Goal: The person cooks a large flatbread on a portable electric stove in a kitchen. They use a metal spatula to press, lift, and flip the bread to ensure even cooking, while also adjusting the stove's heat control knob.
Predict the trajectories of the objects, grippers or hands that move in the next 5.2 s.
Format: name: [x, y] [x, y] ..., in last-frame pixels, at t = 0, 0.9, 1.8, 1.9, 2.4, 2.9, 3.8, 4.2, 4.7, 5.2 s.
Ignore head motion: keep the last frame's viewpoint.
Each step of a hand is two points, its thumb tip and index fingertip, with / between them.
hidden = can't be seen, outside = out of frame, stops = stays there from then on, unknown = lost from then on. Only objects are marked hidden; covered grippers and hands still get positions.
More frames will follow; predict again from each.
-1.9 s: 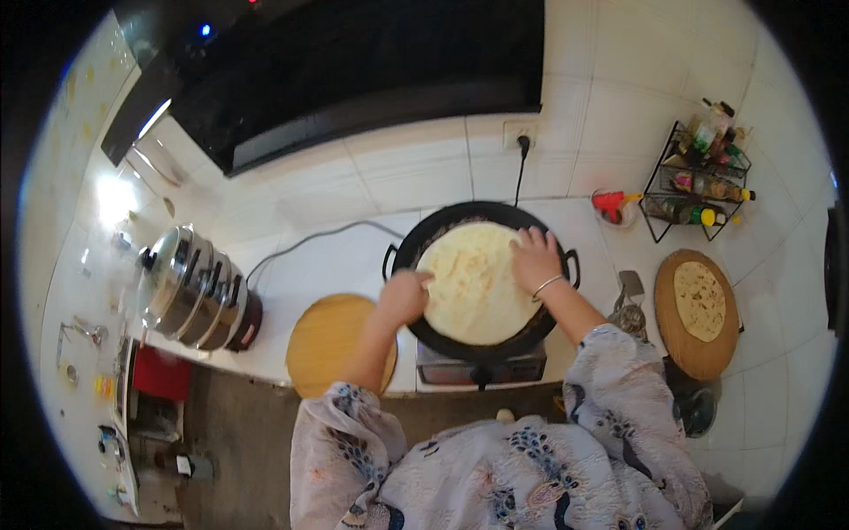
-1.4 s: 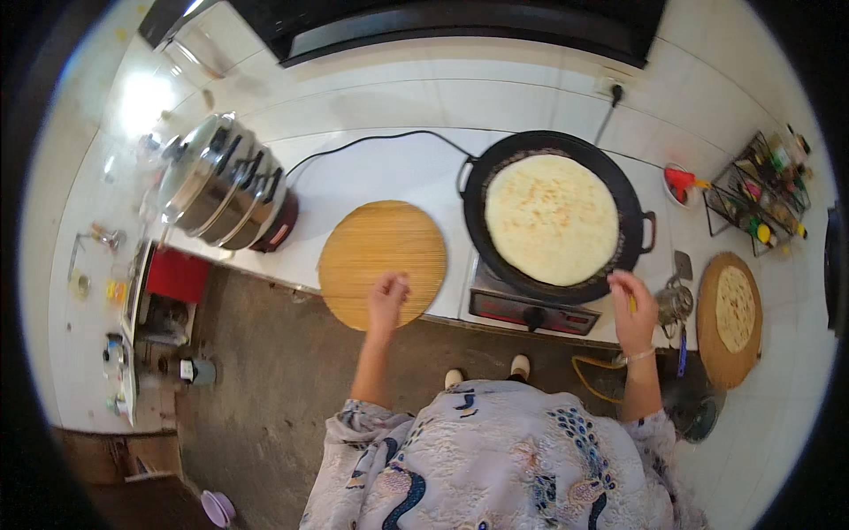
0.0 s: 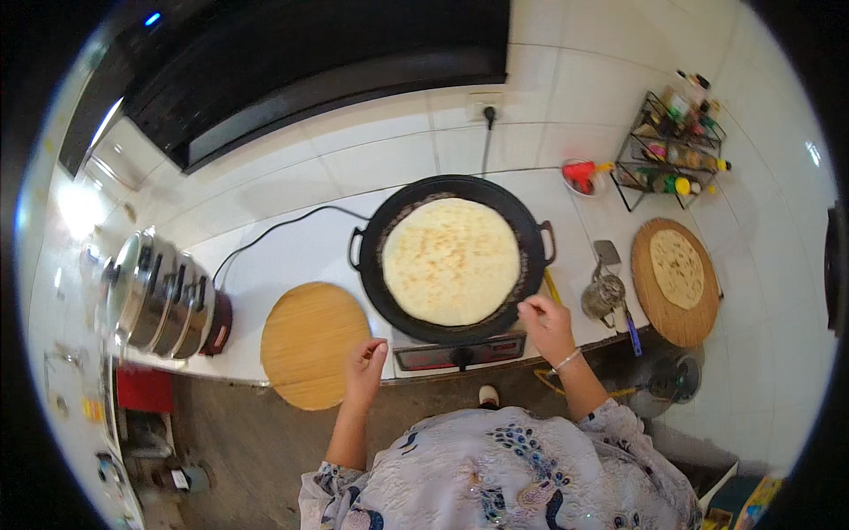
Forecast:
large pale flatbread: [451, 261] [458, 259] [456, 257] [458, 255] [480, 255] [480, 255] [453, 261] stops
metal spatula with blue handle: [618, 291] [618, 291] [618, 291] [618, 291] [624, 287] [623, 279] [542, 240] [542, 249] [557, 240] [541, 250]
left hand: [384, 345]/[386, 342] [411, 280]/[415, 265] [428, 282]/[423, 264] [428, 282]/[424, 265] [511, 282]/[508, 286] [527, 302]/[528, 290] [429, 290]/[422, 260] [424, 293]/[415, 268] [452, 294]/[442, 273] [433, 290]/[416, 273]
right hand: [523, 304]/[527, 306] [494, 252]/[497, 234] [498, 271]/[499, 252] [502, 278]/[502, 257] [634, 327]/[638, 321] [634, 327]/[640, 318] [581, 256]/[578, 245] [574, 246]/[566, 248] [601, 249]/[592, 249] [570, 255]/[567, 253]

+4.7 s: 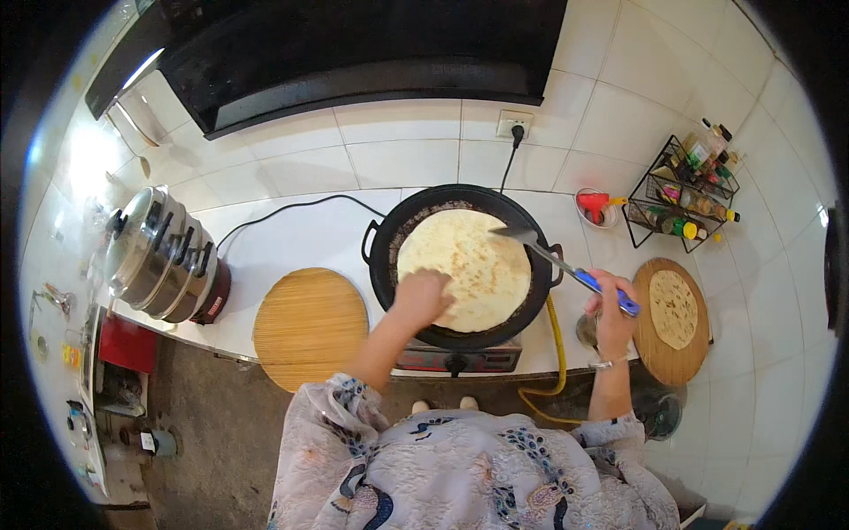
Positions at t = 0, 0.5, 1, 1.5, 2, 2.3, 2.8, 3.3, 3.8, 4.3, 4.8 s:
metal spatula with blue handle: [562, 265] [550, 271] [575, 297] [562, 267] [554, 258] [586, 297] [557, 257] [578, 295] [573, 287] [557, 259] [571, 295]
left hand: [454, 303]/[446, 281] [435, 296]/[420, 277] [425, 293]/[419, 275] [441, 311]/[434, 293] [441, 319]/[424, 305] [438, 288]/[431, 271] [460, 320]/[453, 308] [425, 270]/[417, 258] [425, 284]/[421, 269] [455, 313]/[444, 302] [430, 293]/[424, 255]
right hand: [604, 279]/[595, 277] [575, 281]/[572, 278] [610, 298]/[603, 297] [594, 280]/[588, 278] [571, 275]/[567, 270] [610, 307]/[604, 303] [579, 272]/[574, 267] [597, 303]/[592, 301] [602, 303]/[596, 299] [570, 286]/[568, 279] [585, 312]/[585, 306]

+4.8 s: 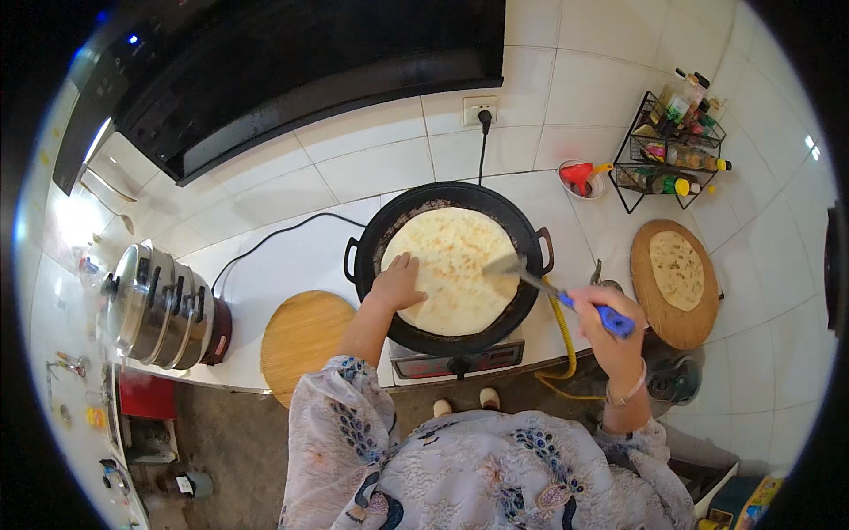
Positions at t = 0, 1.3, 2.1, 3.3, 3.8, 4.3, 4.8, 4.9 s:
metal spatula with blue handle: [556, 293] [570, 287] [556, 289] [547, 264] [550, 288] [559, 290] [520, 247] [530, 250]
left hand: [424, 297]/[413, 260] [435, 300]/[424, 272] [417, 292]/[404, 276] [421, 306]/[415, 298] [383, 298]/[389, 294] [397, 283]/[395, 282] [457, 322]/[448, 316] [461, 313]/[456, 304]
right hand: [579, 303]/[578, 296] [602, 299]/[598, 295] [588, 298]/[583, 295] [575, 284]/[571, 281] [594, 305]/[589, 301] [598, 306]/[593, 303] [545, 267]/[542, 262] [555, 270]/[551, 264]

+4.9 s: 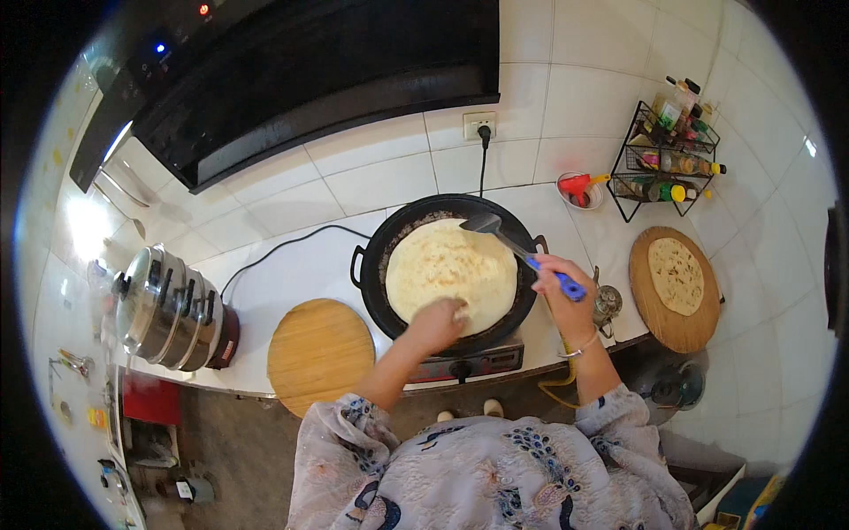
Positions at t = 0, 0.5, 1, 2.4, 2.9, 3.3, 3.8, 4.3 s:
large pale flatbread: [451, 276] [452, 279] [451, 278] [458, 258] [458, 269] [451, 275] stops
metal spatula with blue handle: [523, 253] [534, 280] [552, 285] [587, 267] [610, 276] [586, 271] [568, 279] [560, 269]
left hand: [461, 318]/[456, 310] [419, 311]/[412, 302] [425, 320]/[418, 304] [431, 256]/[439, 258] [391, 249]/[398, 247] [412, 293]/[406, 276] [428, 314]/[417, 294] [436, 308]/[425, 290]
right hand: [547, 271]/[544, 266] [559, 294]/[557, 289] [605, 292]/[602, 290] [655, 254]/[634, 266] [660, 251]/[640, 262] [629, 276]/[615, 281] [610, 284]/[597, 285] [593, 268]/[581, 271]

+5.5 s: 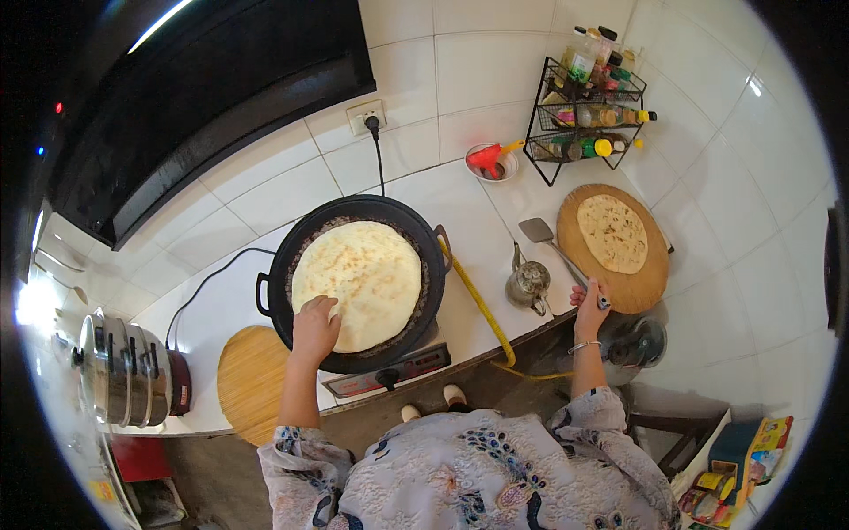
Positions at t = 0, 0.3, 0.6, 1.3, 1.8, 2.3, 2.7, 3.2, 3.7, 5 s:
metal spatula with blue handle: [565, 260] [566, 267] [540, 236] [333, 370] [328, 371] [290, 364] [264, 391] [280, 394] [280, 405] [280, 405]
left hand: [338, 317]/[334, 303] [342, 324]/[338, 312] [355, 317]/[352, 308] [372, 387]/[394, 389] [365, 401]/[378, 402] [312, 425]/[323, 420] [304, 432]/[308, 435] [313, 427]/[313, 429] [343, 404]/[351, 402] [389, 390]/[385, 375]
right hand: [595, 278]/[589, 281] [593, 289]/[587, 290] [583, 292]/[575, 279] [376, 442]/[382, 379] [365, 440]/[370, 397] [409, 385]/[408, 381] [422, 364]/[421, 361] [409, 377]/[421, 375] [397, 379]/[420, 374] [411, 375]/[414, 372]

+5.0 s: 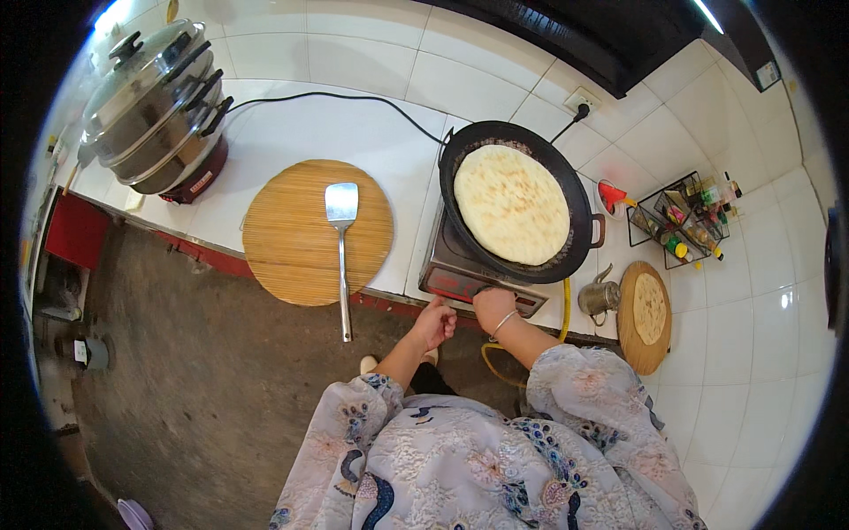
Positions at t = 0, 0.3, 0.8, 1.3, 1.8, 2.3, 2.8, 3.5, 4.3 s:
metal spatula with blue handle: [342, 260] [342, 260] [342, 260] [342, 260] [342, 260] [341, 257] [331, 251] [572, 255] [635, 252]
left hand: [452, 310]/[448, 295] [446, 313]/[444, 297] [365, 314]/[366, 303] [312, 319]/[310, 310] [335, 323]/[338, 321] [340, 319]/[346, 319] [324, 300]/[328, 300] [522, 289]/[518, 296] [522, 242]/[510, 199]
right hand: [485, 307]/[486, 308] [482, 307]/[484, 306] [486, 297]/[478, 311] [482, 299]/[485, 312] [483, 299]/[486, 312] [481, 302]/[493, 306] [496, 315]/[501, 318] [540, 286]/[547, 267] [652, 295]/[630, 276]

